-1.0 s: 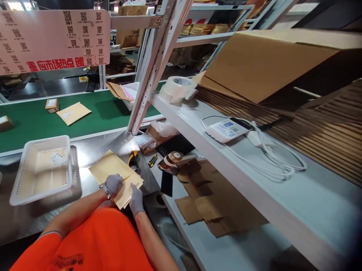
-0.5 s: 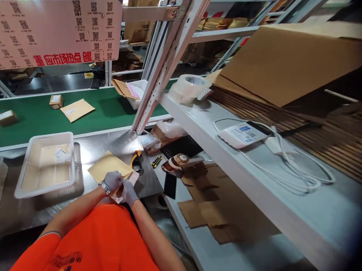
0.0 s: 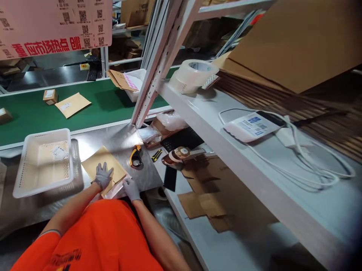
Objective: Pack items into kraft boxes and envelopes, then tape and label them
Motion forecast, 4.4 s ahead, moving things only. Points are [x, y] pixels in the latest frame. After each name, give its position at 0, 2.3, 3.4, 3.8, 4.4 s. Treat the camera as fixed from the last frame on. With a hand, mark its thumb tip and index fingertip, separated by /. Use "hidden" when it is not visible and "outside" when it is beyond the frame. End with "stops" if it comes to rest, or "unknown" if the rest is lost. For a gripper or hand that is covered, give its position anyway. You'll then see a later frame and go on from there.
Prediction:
left hand: [112, 178]/[113, 170] [119, 182]/[109, 170] [112, 188]/[117, 185] [109, 195]/[113, 185] [104, 195]/[111, 189]

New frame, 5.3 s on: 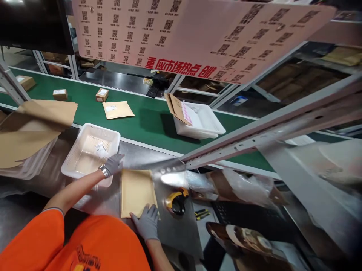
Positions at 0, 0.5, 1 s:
white shipping label: [101, 150] [104, 146] [105, 141]
left hand: [122, 163]/[126, 156] [107, 147]/[100, 145] [107, 145]/[104, 147]

